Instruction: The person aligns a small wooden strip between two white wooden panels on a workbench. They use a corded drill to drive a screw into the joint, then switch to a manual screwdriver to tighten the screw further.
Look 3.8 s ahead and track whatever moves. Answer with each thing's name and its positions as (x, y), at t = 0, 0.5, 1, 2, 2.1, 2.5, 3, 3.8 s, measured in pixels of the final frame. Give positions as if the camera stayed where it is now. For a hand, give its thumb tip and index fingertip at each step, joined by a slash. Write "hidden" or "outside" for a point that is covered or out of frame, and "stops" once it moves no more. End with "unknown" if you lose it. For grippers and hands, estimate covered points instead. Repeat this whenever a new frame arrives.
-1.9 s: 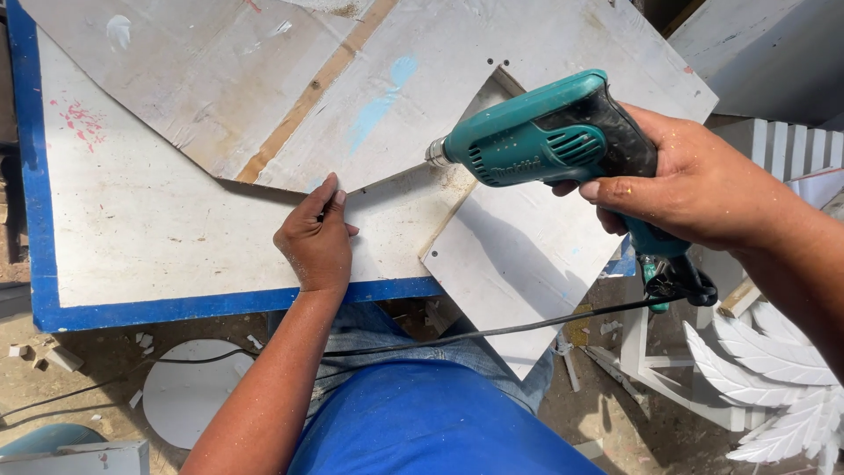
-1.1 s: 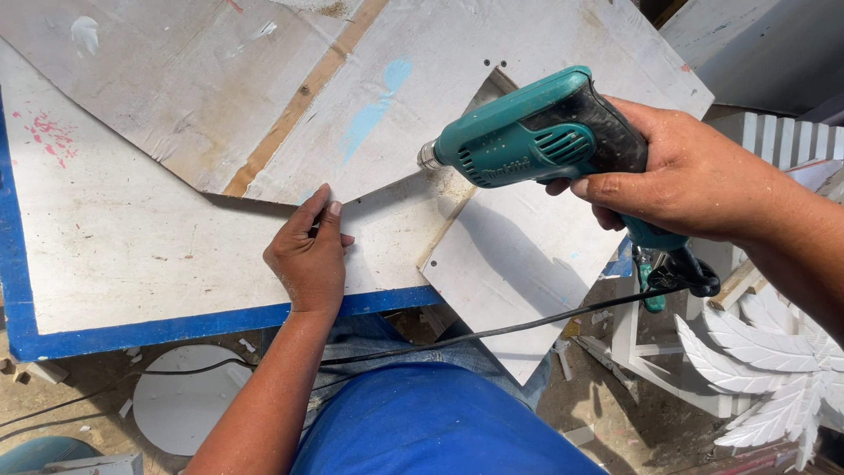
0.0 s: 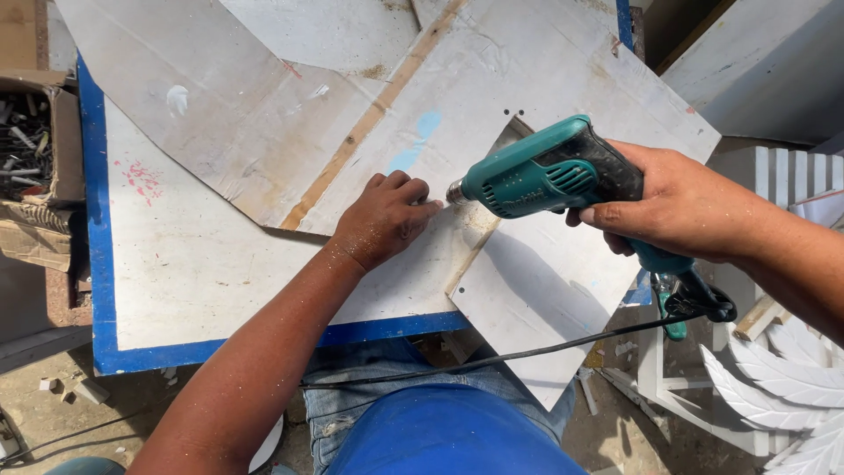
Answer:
teal corded drill: (554, 172) (558, 173) (532, 168) (514, 155) stops
left hand: (424, 217)/(440, 208) (424, 216)/(442, 208) (427, 213)/(439, 205) (428, 215)/(441, 207) (428, 214)/(441, 206) (426, 215)/(440, 207) (426, 216)/(438, 210) (427, 209)/(424, 218)
right hand: (588, 217)/(574, 202) (592, 218)/(575, 200) (571, 211)/(530, 146) (551, 191)/(523, 150) (552, 189)/(528, 158) (553, 193)/(525, 157) (551, 193)/(529, 162) (554, 194)/(529, 154)

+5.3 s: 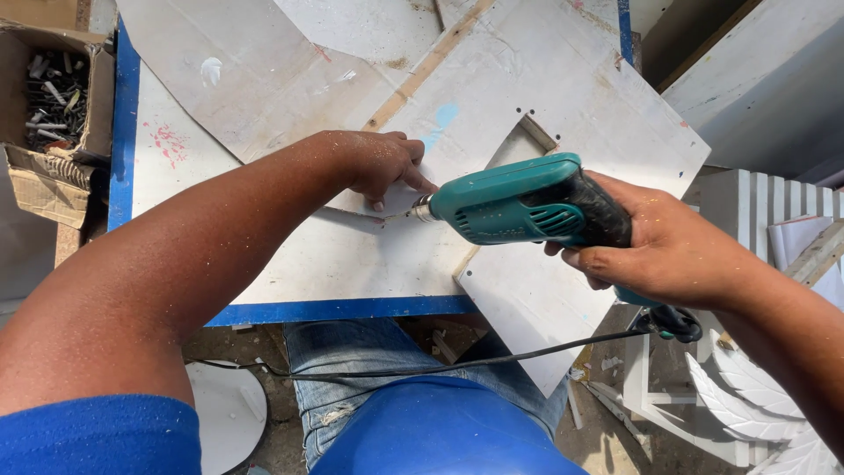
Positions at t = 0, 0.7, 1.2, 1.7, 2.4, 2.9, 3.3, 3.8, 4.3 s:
teal corded drill: (541, 208) (506, 201) (502, 199) (461, 198) (437, 198) stops
left hand: (373, 207)/(435, 193) (369, 217)/(429, 215) (369, 220)/(430, 213) (374, 228)/(406, 197) (373, 237)/(423, 192) (377, 237)/(427, 185) (372, 231)/(421, 196) (378, 234)/(425, 183) (375, 230)/(420, 191)
right hand: (575, 257)/(553, 229) (542, 247)/(511, 212) (537, 245)/(516, 217) (509, 232)/(459, 184) (483, 228)/(439, 185) (490, 221)/(450, 189) (491, 222)/(451, 185) (493, 225)/(446, 182) (488, 226)/(443, 179)

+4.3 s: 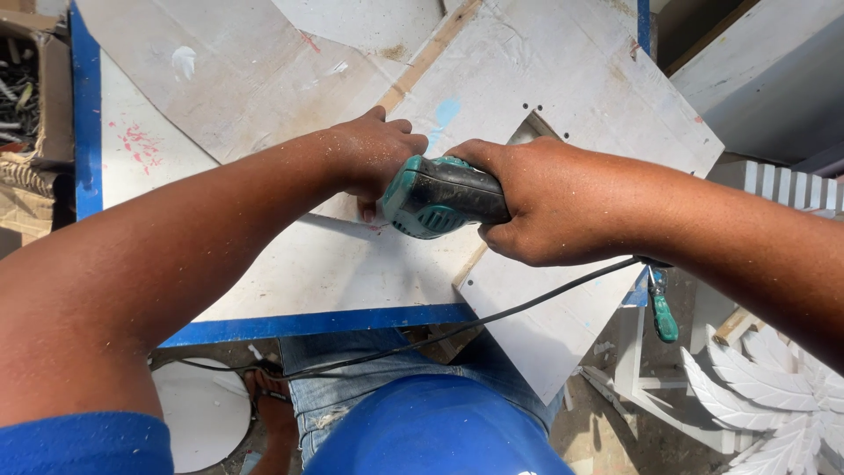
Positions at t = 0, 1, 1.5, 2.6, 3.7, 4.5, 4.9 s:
teal corded drill: (446, 197) (615, 209) (524, 288) (610, 143) (620, 137) stops
left hand: (369, 221)/(417, 178) (365, 205)/(430, 189) (357, 208)/(425, 187) (358, 206)/(422, 179) (208, 69)/(215, 34) (23, 83)/(22, 73) (162, 47)/(170, 41)
right hand: (496, 228)/(445, 172) (606, 281)/(627, 243) (553, 352)/(539, 298) (614, 170)/(600, 185) (449, 192)/(423, 158) (460, 190)/(421, 158) (462, 188)/(423, 164)

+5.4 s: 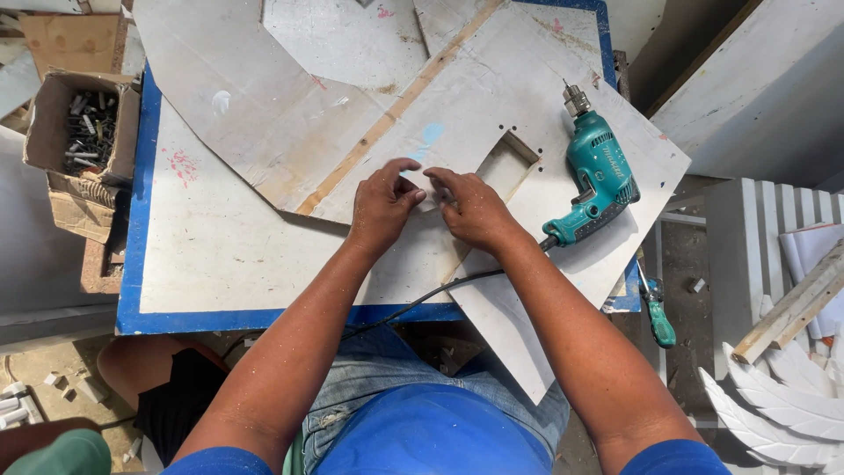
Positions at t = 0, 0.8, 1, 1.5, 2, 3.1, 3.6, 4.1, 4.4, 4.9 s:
small dark screw: (414, 189) (434, 195) (464, 187) (449, 196) (431, 199) hidden hidden hidden hidden hidden
left hand: (420, 188)/(419, 169) (426, 210)/(425, 187) (424, 207)/(428, 194) (422, 207)/(428, 194) (422, 208)/(427, 197) (421, 209)/(407, 173) (268, 122)/(272, 104) (102, 122)/(94, 99) (93, 123)/(98, 112) (83, 116)/(88, 123)
right hand: (448, 207)/(428, 172) (440, 193)/(436, 184) (452, 185)/(449, 180) (445, 196)/(443, 190) (442, 193)/(455, 202) (437, 196)/(437, 184) (433, 198)/(441, 195) (432, 196)/(439, 195) (432, 198)/(438, 194) (444, 195)/(442, 198)

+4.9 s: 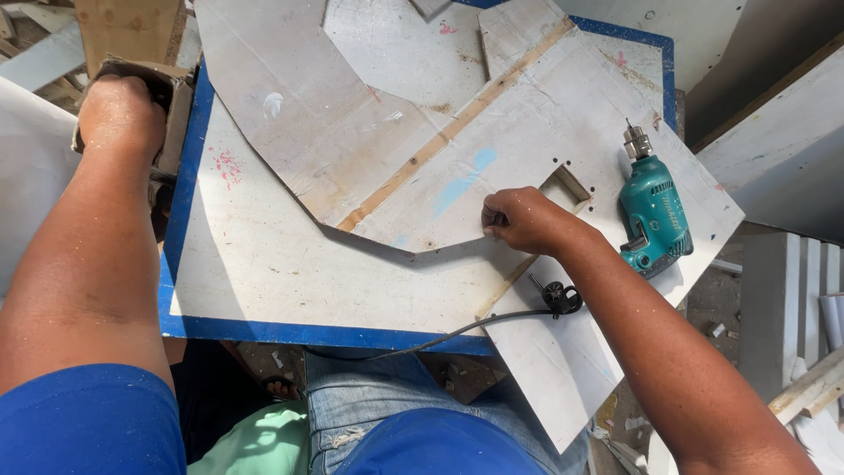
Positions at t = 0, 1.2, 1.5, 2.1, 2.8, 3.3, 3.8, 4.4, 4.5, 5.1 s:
green-handled screwdriver: (695, 367) (695, 367) (695, 367) (695, 367) (695, 367) (689, 352) (791, 404) (596, 266) (584, 259) (541, 205)
small dark screw: hidden hidden (428, 241) (437, 251) (443, 252) (442, 248) (442, 255) (437, 256) (437, 256) hidden
left hand: (141, 108)/(143, 115) (274, 152)/(294, 140) (429, 230)/(433, 227) (434, 244)/(431, 245) (437, 246)/(443, 241) (441, 241)/(445, 219) (435, 252)/(447, 215) (439, 247)/(447, 218) (437, 248)/(445, 217) (448, 257)/(448, 218)
right hand: (495, 231)/(493, 234) (484, 230)/(497, 231) (486, 226)/(493, 228) (489, 226)/(491, 228) (555, 277)/(577, 250) (694, 358)/(709, 370) (812, 428)/(809, 433) (608, 276)/(613, 256) (594, 267)/(597, 251) (567, 199)/(540, 193)

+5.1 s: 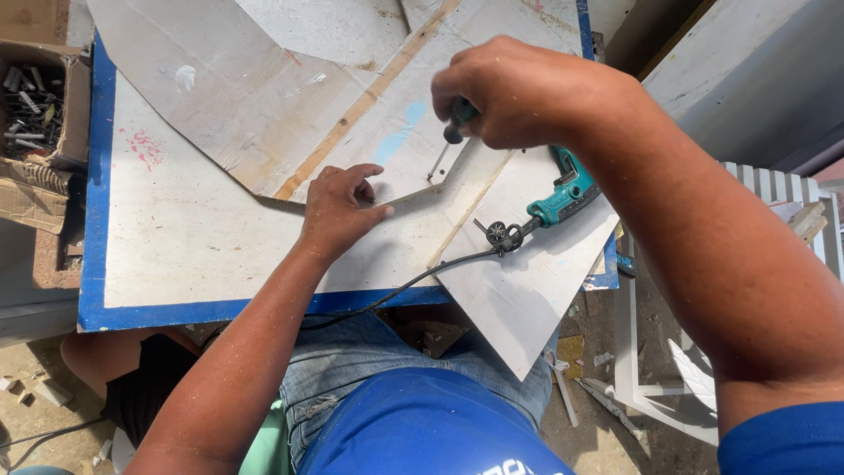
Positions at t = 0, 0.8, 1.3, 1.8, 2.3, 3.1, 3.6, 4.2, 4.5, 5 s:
green-handled screwdriver: (454, 132) (466, 131) (452, 135) (457, 136) (474, 139) (464, 139) (483, 136) (473, 134) (460, 121) (452, 129)
left hand: (389, 211)/(384, 174) (429, 191)/(435, 183) (426, 188)/(433, 185) (422, 187)/(431, 183) (423, 186)/(432, 183) (485, 172)/(461, 143) (490, 172)/(474, 138) (482, 162)/(472, 140) (456, 135)/(448, 148) (451, 134)/(448, 151)
right hand: (478, 124)/(454, 123) (459, 110)/(496, 92) (433, 130)/(469, 109) (466, 127)/(475, 124) (457, 115)/(486, 94) (440, 103)/(497, 118) (446, 90)/(408, 48) (431, 99)/(385, 73) (468, 35)/(441, 18) (451, 55)/(424, 35)

